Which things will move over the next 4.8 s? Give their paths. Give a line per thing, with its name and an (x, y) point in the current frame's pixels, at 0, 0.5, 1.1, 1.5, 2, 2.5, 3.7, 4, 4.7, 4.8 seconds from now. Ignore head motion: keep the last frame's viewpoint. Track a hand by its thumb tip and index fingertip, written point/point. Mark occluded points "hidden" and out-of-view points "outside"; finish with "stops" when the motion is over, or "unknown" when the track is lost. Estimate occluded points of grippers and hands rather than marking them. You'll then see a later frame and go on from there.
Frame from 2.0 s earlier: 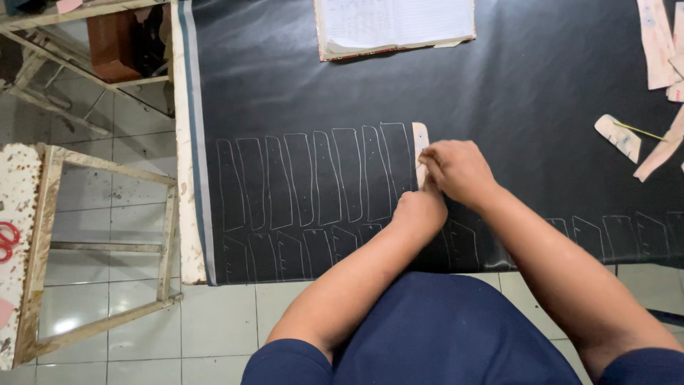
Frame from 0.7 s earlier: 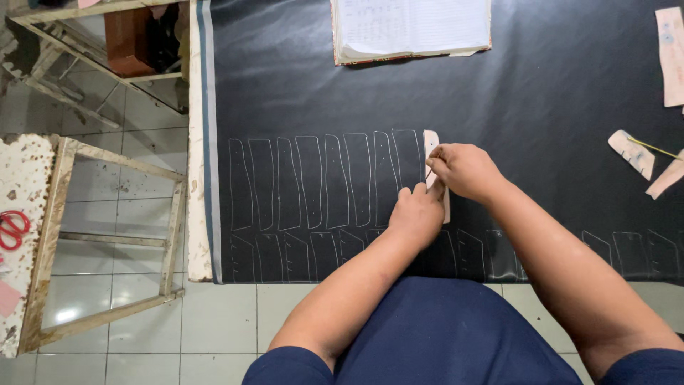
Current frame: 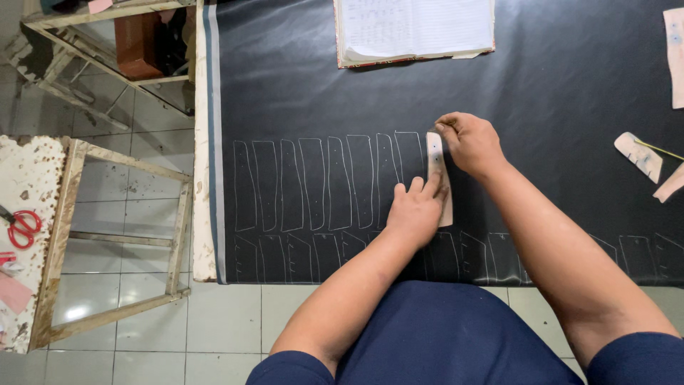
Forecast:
long pale pink pattern template: (439, 179) (441, 176) (438, 173) (432, 176) (457, 174) (470, 150) (451, 181) (448, 181) (443, 176) (442, 176)
thin yellow marking pen: (435, 127) (444, 138) (445, 153) hidden hidden hidden (479, 195) (477, 196) (472, 195) (472, 195)
left hand: (434, 207)/(443, 190) (436, 204)/(445, 183) (436, 205)/(442, 180) (416, 205)/(410, 174) (396, 205)/(388, 176) (396, 206)/(389, 178) (447, 217)/(443, 176) (445, 215)/(440, 176) (441, 211)/(433, 173) unknown
right hand: (438, 125)/(440, 122) (445, 138)/(446, 134) (446, 151)/(446, 147) (427, 155)/(434, 123) (440, 166)/(445, 136) (476, 164)/(477, 154) (463, 206)/(466, 181) (460, 207)/(462, 181) (454, 204)/(457, 177) (454, 203)/(456, 178)

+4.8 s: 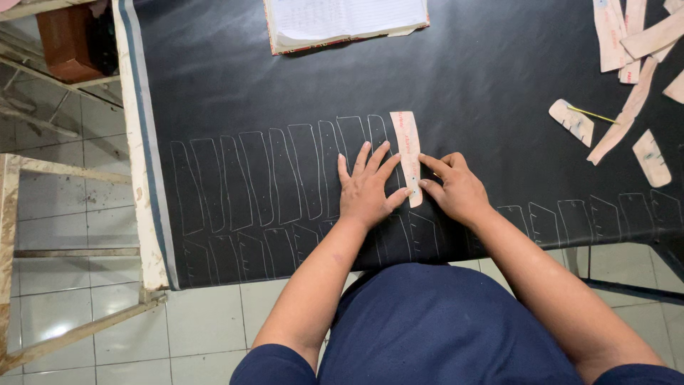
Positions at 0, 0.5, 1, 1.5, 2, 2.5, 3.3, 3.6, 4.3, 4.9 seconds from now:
thin yellow marking pen: (438, 174) (437, 175) hidden hidden hidden hidden (420, 206) (417, 209) (419, 173) (420, 188)
right hand: (421, 184)/(422, 158) (421, 183)/(422, 157) (422, 145)/(420, 138) (399, 151)/(405, 149) (399, 107)/(400, 104) (421, 122)/(423, 119) (421, 212)/(421, 206) (419, 213)/(419, 208) (423, 168)/(427, 165) (424, 192)/(423, 187)

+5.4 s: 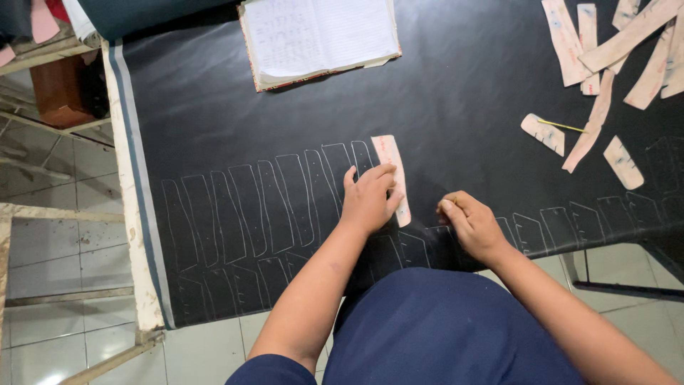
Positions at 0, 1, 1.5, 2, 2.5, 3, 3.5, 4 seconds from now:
long pale pink pattern template: (394, 179) (412, 183) (402, 169) (403, 169) (405, 171) (406, 171) (403, 169) (408, 167)
thin yellow marking pen: (454, 201) (441, 182) (429, 180) (432, 187) (432, 189) (432, 189) (413, 162) (393, 134)
left hand: (400, 196)/(391, 189) (399, 180)/(394, 167) (399, 203)/(393, 175) (402, 203)/(396, 175) (402, 205)/(397, 178) (404, 204)/(398, 177) (425, 200)/(414, 182) (427, 192)/(418, 185)
right hand: (445, 203)/(437, 205) (433, 196)/(430, 200) (418, 188)/(416, 180) (422, 197)/(418, 179) (423, 200)/(419, 181) (423, 200)/(420, 182) (408, 160)/(405, 156) (394, 136)/(396, 133)

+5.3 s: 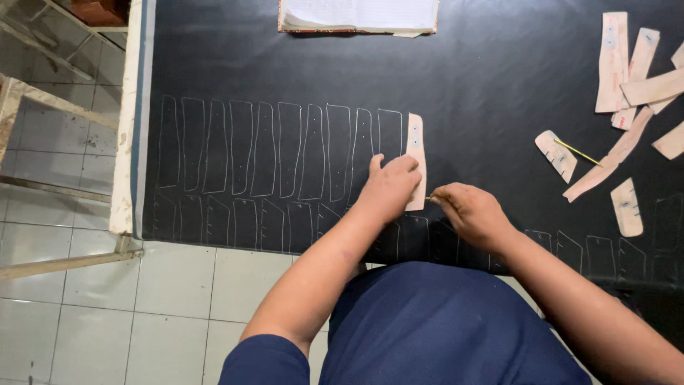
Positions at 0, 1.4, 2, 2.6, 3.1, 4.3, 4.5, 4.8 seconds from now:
long pale pink pattern template: (416, 163) (415, 162) (415, 162) (415, 160) (404, 148) (436, 162) stops
thin yellow marking pen: (432, 198) (413, 171) (426, 139) (426, 128) (481, 170) (458, 179) stops
left hand: (409, 191)/(415, 182) (405, 169)/(414, 169) (410, 176)/(414, 167) (430, 197)/(415, 164) (399, 176)/(386, 167) (427, 197)/(425, 157) stops
right hand: (435, 201)/(435, 196) (417, 177)/(416, 172) (427, 138)/(428, 133) (431, 129)/(430, 124) (473, 173)/(461, 171) (445, 180)/(443, 173) stops

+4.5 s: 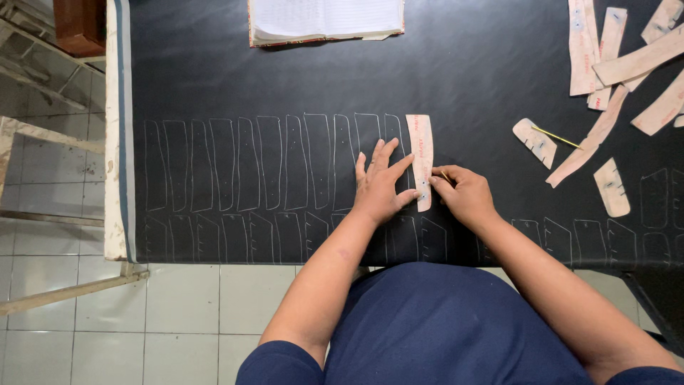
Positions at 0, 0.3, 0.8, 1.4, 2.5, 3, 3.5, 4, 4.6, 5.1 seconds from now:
thin yellow marking pen: (446, 176) (443, 176) (439, 162) hidden (434, 116) (437, 197) (431, 211) (428, 208) (434, 178) (431, 196)
left hand: (416, 197)/(412, 158) (416, 196)/(412, 158) (418, 196)/(424, 178) (427, 196)/(424, 178) (425, 189)/(425, 177) (418, 194)/(425, 178) (417, 197)/(422, 182) (414, 180)/(424, 178) (408, 174)/(422, 176) (413, 176)/(421, 176)
right hand: (433, 178)/(433, 170) (429, 182)/(432, 172) (432, 168)/(435, 165) (411, 154)/(415, 153) (434, 114)/(437, 111) (441, 201)/(441, 197) (433, 215)/(433, 210) (429, 212)/(429, 207) (437, 181)/(437, 176) (435, 202)/(434, 196)

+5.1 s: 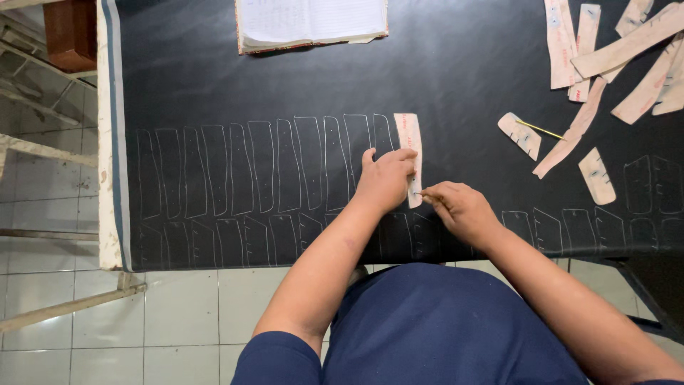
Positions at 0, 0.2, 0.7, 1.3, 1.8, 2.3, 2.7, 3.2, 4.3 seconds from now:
long pale pink pattern template: (411, 159) (411, 159) (409, 159) (457, 158) (436, 165) stops
thin yellow marking pen: (422, 194) (427, 190) (455, 192) (470, 195) (462, 181) (459, 186) (459, 187) (459, 188) (458, 167)
left hand: (404, 176)/(412, 175) (416, 178)/(413, 170) (406, 170)/(393, 159) (418, 161)/(422, 155) (427, 195)/(424, 161) (425, 196)/(425, 164) (426, 195)/(425, 164) (426, 196)/(426, 165) (432, 208)/(432, 189)
right hand: (426, 199)/(424, 194) (435, 192)/(433, 188) (449, 199)/(434, 193) (467, 173)/(450, 185) (447, 189)/(453, 179) (448, 191)/(450, 180) (448, 191)/(449, 179) (446, 196)/(450, 180) (455, 172)/(450, 166)

